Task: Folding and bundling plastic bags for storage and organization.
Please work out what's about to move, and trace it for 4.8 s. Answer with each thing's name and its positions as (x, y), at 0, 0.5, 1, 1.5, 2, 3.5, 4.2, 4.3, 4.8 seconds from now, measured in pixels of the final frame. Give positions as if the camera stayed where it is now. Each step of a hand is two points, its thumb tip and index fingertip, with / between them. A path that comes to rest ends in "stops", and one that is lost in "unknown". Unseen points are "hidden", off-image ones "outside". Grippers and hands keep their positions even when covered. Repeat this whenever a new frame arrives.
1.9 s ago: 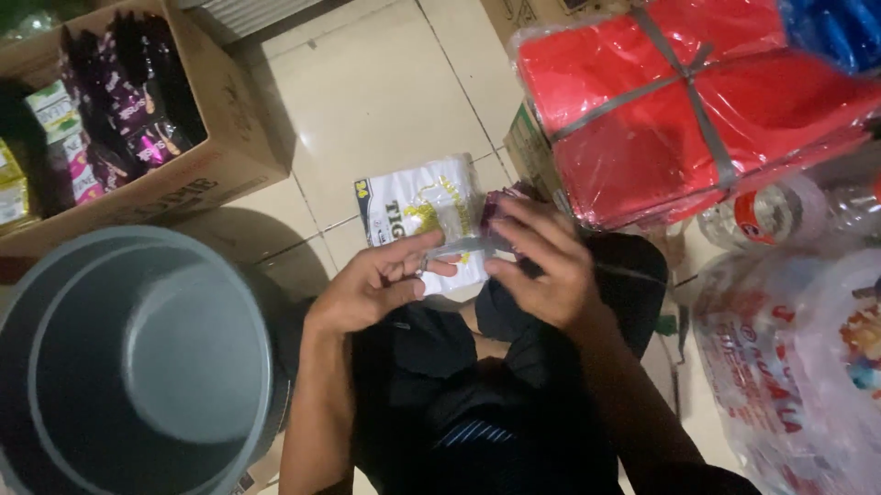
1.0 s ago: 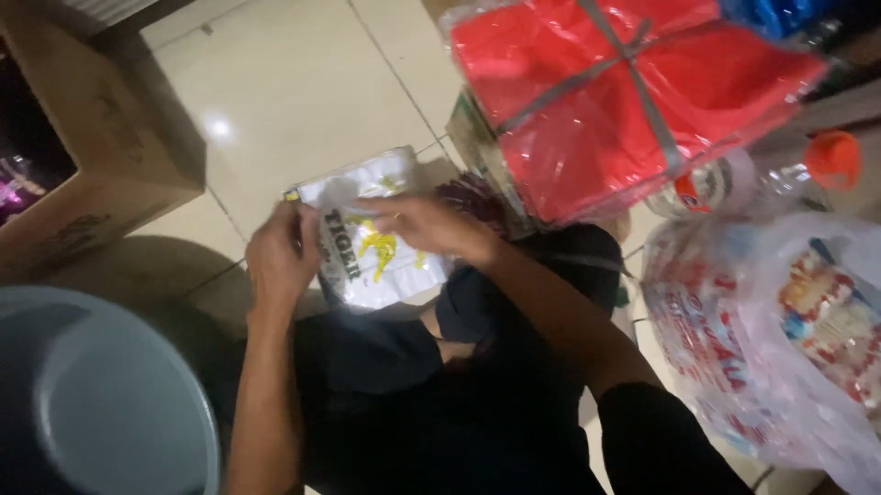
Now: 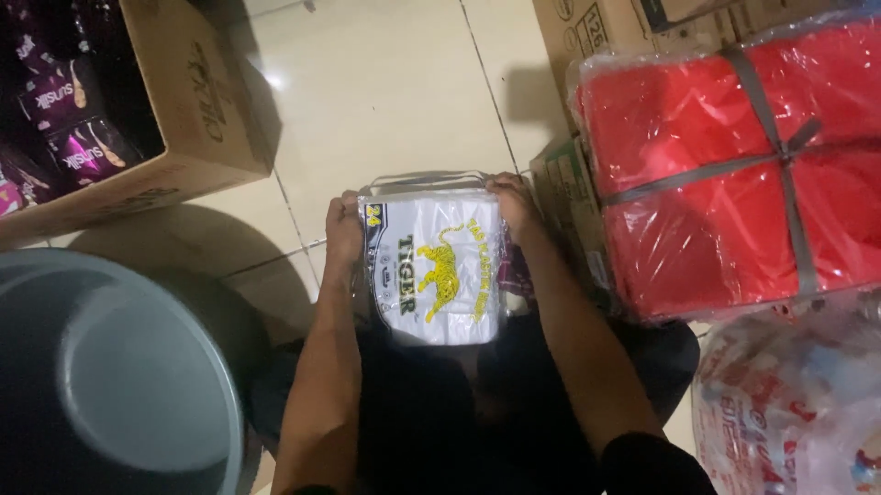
pack of white Tiger plastic bags: (431, 268) (430, 260) (429, 245) (440, 251) (447, 255) (447, 253) (448, 248) (445, 253) (455, 262)
gray plastic tying string: (427, 177) (347, 233) (485, 221) (476, 193) (490, 204) (462, 234) (450, 256) (444, 257) (444, 264)
left hand: (354, 196)/(361, 203) (354, 251)/(350, 252) (379, 284)/(372, 270) (419, 301)/(410, 296) (466, 240)/(465, 235) (441, 203)/(453, 209) (433, 196)/(429, 199) (421, 200)/(410, 191) (416, 207)/(408, 200)
right hand: (487, 186)/(488, 186) (485, 248)/(489, 259) (483, 211)/(484, 207) (488, 198)/(500, 187) (446, 262)/(444, 251) (448, 280)/(446, 277) (497, 303)/(494, 297) (501, 302)/(500, 297) (501, 298)/(500, 284)

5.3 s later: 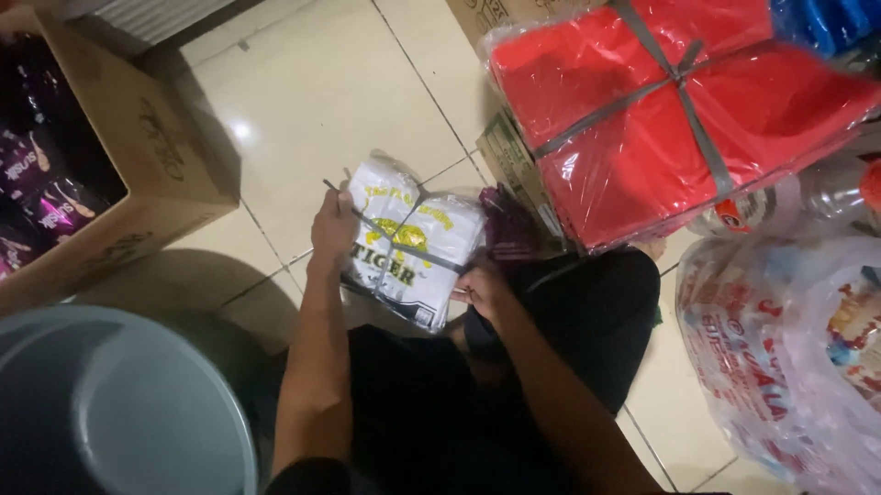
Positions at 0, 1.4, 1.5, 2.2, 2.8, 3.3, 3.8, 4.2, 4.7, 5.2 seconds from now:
pack of white Tiger plastic bags: (407, 245) (394, 229) (396, 230) (394, 229) (400, 232) (395, 242) (376, 271) (387, 238) stops
gray plastic tying string: (394, 243) (387, 227) (391, 230) (389, 230) (394, 233) (389, 242) (377, 269) (420, 198) (379, 77) (423, 239)
left hand: (343, 196)/(348, 206) (320, 227)/(322, 221) (322, 227)/(324, 221) (343, 223)/(316, 222) (346, 221)/(319, 213) (348, 226)/(323, 217) (309, 292)/(306, 294) (301, 220)/(323, 251) (423, 310)/(418, 309) (428, 358)/(430, 353)
right hand: (457, 276)/(462, 263) (455, 212)/(448, 212) (448, 207)/(444, 209) (462, 205)/(460, 191) (442, 247)/(468, 235) (427, 250)/(455, 229) (447, 206)/(442, 239) (449, 171)/(460, 200) (448, 175)/(444, 170) (372, 167)/(362, 170)

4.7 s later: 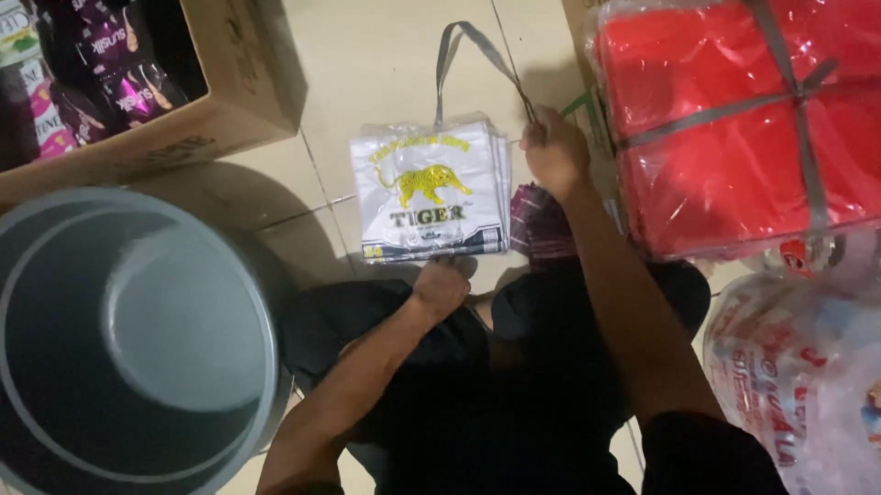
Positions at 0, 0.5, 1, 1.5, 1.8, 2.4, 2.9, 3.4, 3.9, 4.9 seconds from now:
pack of white Tiger plastic bags: (429, 193) (429, 193) (429, 193) (429, 193) (429, 193) (429, 193) (429, 193) (429, 193) (429, 193) (452, 191)
gray plastic tying string: (465, 28) (482, 203) (418, 187) (429, 188) (424, 175) (431, 169) (428, 188) (424, 204) (422, 199) (446, 193)
left hand: (458, 276)/(452, 273) (464, 321)/(465, 317) (414, 175)/(421, 195) (428, 180)/(432, 194) (413, 156)/(417, 170) (426, 179)/(430, 177) (378, 173)/(392, 174) (353, 191)/(362, 193) (351, 193)/(352, 196) (376, 183)/(383, 178)
right hand: (516, 144)/(511, 138) (453, 117)/(439, 120) (437, 255)/(412, 233) (429, 174)/(428, 174) (430, 206)/(425, 199) (434, 183)/(434, 195) (441, 194)/(439, 192) (463, 207)/(454, 197) (506, 179)/(514, 187) (528, 180)/(525, 183)

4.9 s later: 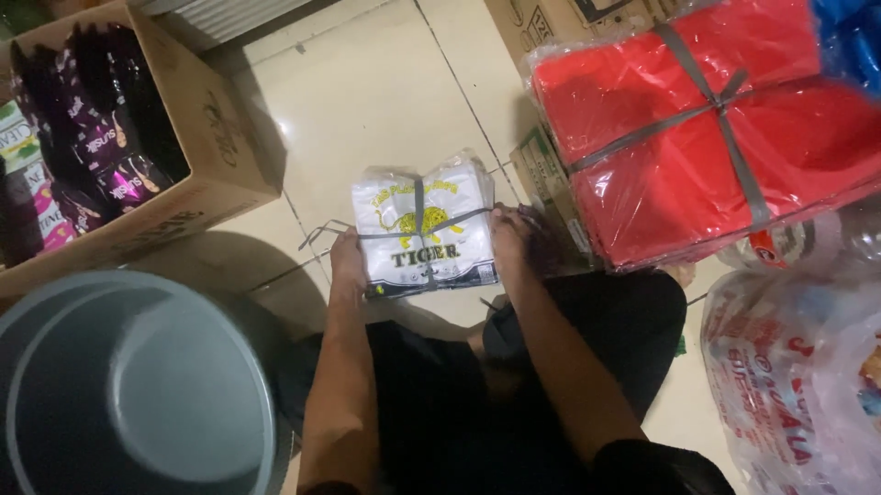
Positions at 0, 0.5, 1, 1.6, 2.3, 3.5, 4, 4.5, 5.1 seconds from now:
pack of white Tiger plastic bags: (424, 230) (410, 241) (429, 253) (444, 247) (422, 225) (420, 235) stops
gray plastic tying string: (420, 232) (407, 230) (423, 241) (438, 253) (397, 231) (416, 242) (422, 242) (417, 241) (414, 242)
left hand: (352, 229)/(359, 225) (334, 220)/(338, 231) (399, 264)/(405, 260) (423, 247)/(426, 258) (383, 247)/(391, 241) (429, 250)/(430, 251) (419, 270)/(413, 238) (405, 279)/(401, 274) (398, 269)/(395, 268)
right hand: (492, 211)/(491, 216) (482, 207)/(478, 202) (474, 169)/(476, 173) (442, 257)/(446, 253) (400, 253)/(405, 253) (428, 284)/(426, 291) (427, 280)/(424, 269) (425, 282)/(418, 273) (432, 292)/(422, 282)

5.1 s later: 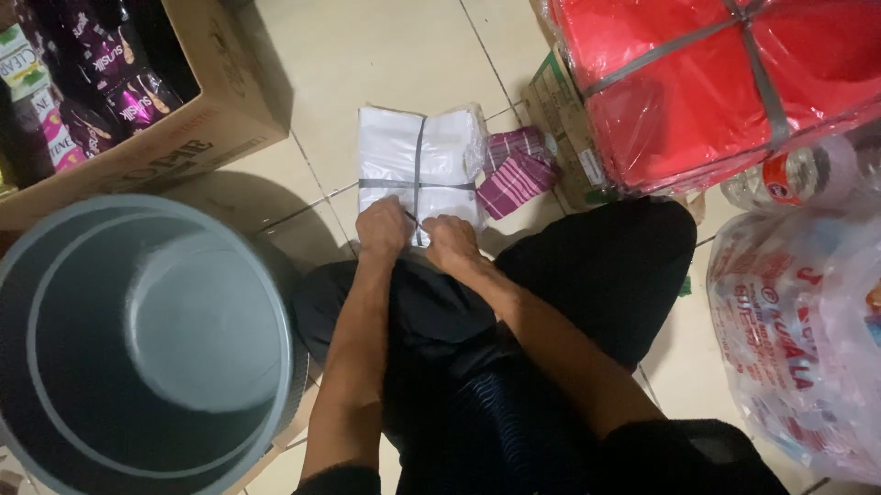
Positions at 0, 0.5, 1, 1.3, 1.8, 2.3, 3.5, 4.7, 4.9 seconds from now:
gray plastic tying string: (416, 186) (412, 188) (416, 191) (431, 187) (437, 185) (435, 185) (432, 180) (421, 159) (418, 164)
left hand: (399, 215)/(396, 214) (398, 227)/(396, 225) (411, 225)/(409, 226) (441, 230)/(442, 212) (452, 216)/(433, 207) (445, 219)/(430, 209) (422, 201)/(426, 186) (424, 170)/(420, 168) (425, 167)/(408, 161)
right hand: (434, 237)/(424, 227) (413, 220)/(421, 227) (423, 237)/(414, 234) (448, 222)/(448, 230) (459, 212)/(462, 206) (449, 218)/(449, 219) (445, 200)/(437, 189) (444, 190)/(444, 186) (435, 166)/(425, 159)

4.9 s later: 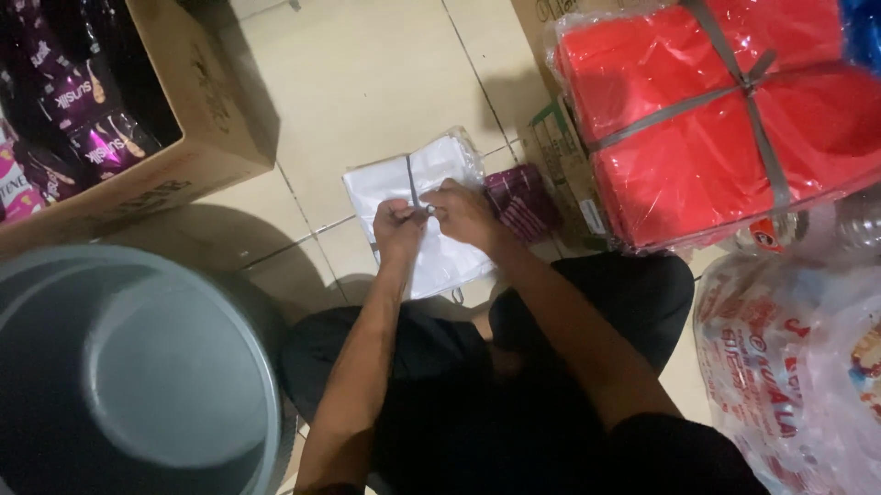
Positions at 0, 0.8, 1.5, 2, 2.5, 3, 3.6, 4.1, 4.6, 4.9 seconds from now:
gray plastic tying string: (417, 208) (420, 221) (421, 232) (421, 227) (429, 236) (421, 231) (427, 238) (424, 242) (427, 238) (429, 227)
left hand: (425, 211)/(408, 205) (458, 305)/(452, 299) (455, 297)/(453, 298) (426, 261)/(425, 259) (422, 265)/(419, 259) (446, 307)/(441, 306) (462, 319)/(457, 315) (442, 305)/(442, 302) (458, 278)/(439, 285) (445, 263)/(431, 259)
right hand: (436, 210)/(425, 202) (444, 249)/(435, 244) (442, 259)/(434, 256) (445, 263)/(437, 251) (442, 281)/(435, 272) (442, 274)/(431, 270) (451, 277)/(444, 276) (458, 294)/(443, 292) (452, 291)/(447, 287) (451, 282)/(450, 283)

